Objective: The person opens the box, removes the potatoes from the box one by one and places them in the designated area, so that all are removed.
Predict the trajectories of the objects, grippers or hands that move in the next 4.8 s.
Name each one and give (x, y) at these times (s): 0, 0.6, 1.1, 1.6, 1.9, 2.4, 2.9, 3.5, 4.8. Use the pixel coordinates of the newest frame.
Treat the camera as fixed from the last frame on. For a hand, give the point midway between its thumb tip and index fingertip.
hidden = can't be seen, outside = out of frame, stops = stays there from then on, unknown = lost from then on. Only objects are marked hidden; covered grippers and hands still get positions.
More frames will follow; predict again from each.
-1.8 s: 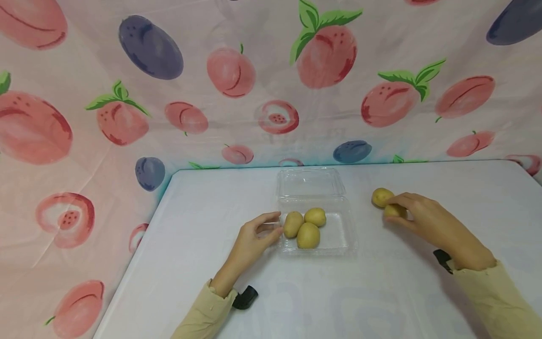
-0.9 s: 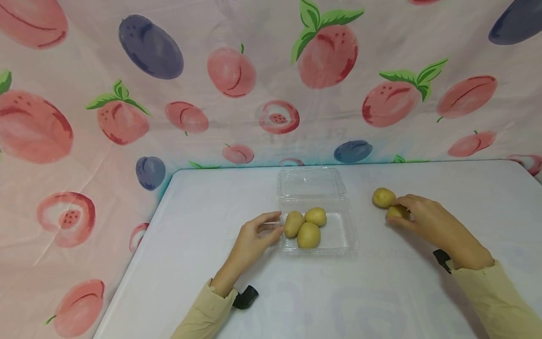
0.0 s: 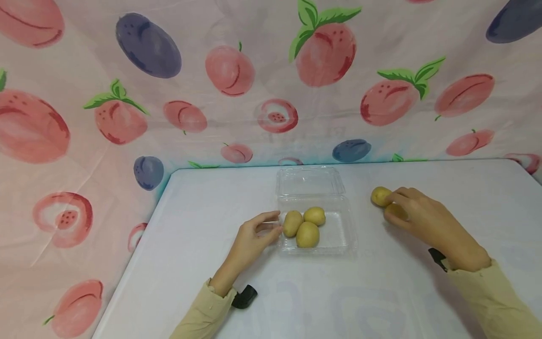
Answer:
right hand: (387, 209) (377, 209) (362, 211) (349, 211) (341, 211) (331, 214) (325, 216) (319, 218) (319, 218)

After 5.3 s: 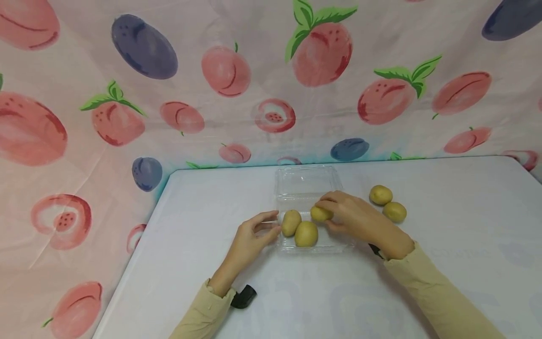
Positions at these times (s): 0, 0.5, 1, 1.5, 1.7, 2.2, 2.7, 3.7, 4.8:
small yellow potato: (321, 214) (331, 209) (340, 205) (351, 203) (355, 202) (363, 202) (367, 206) (368, 212) (371, 211)
right hand: (324, 214) (333, 211) (342, 208) (353, 206) (357, 205) (365, 205) (369, 208) (372, 213) (365, 211)

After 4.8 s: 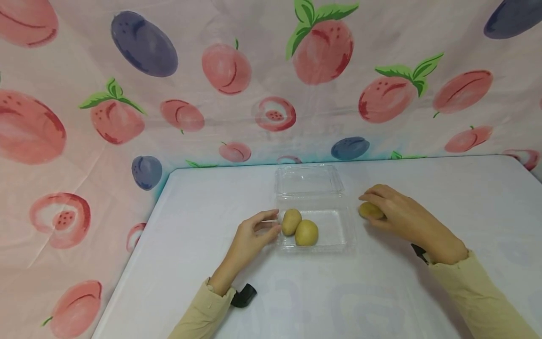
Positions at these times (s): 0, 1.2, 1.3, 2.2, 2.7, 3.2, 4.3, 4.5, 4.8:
right hand: (366, 210) (336, 213) (333, 214) (317, 224) (312, 231) (305, 235) (308, 233) (310, 233) (314, 229)

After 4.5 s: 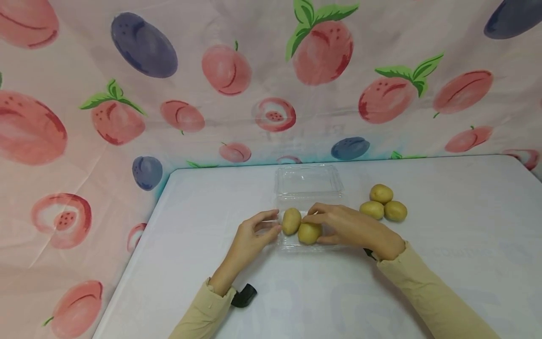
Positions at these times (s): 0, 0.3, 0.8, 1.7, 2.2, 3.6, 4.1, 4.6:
large yellow potato: (310, 232) (313, 230) (320, 225) (335, 219) (344, 214) (383, 199) (395, 196) (405, 194)
right hand: (310, 233) (314, 229) (321, 226) (337, 221) (346, 216) (384, 202) (396, 201) (407, 199)

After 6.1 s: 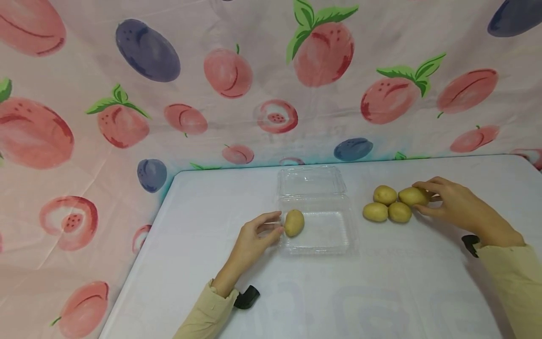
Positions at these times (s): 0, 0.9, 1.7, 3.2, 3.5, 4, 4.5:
right hand: (415, 200) (413, 197) (395, 197) (343, 205) (334, 208) (320, 213) (311, 218)

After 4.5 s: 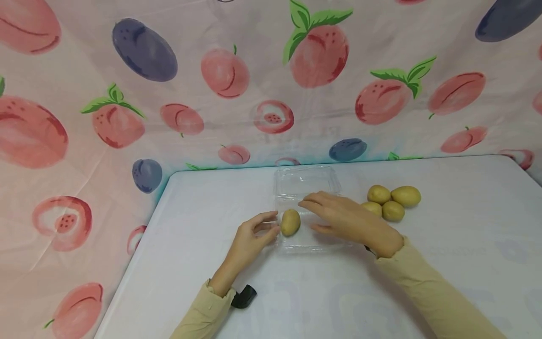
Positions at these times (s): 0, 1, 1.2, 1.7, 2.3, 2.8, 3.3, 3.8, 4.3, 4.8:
oval yellow potato: (290, 222) (290, 222) (290, 222) (290, 224) (289, 225) (289, 227) (292, 226) (298, 222) (305, 218) (315, 214)
right hand: (307, 217) (301, 221) (299, 221) (295, 225) (292, 225) (293, 226) (297, 226) (301, 223) (308, 221) (317, 217)

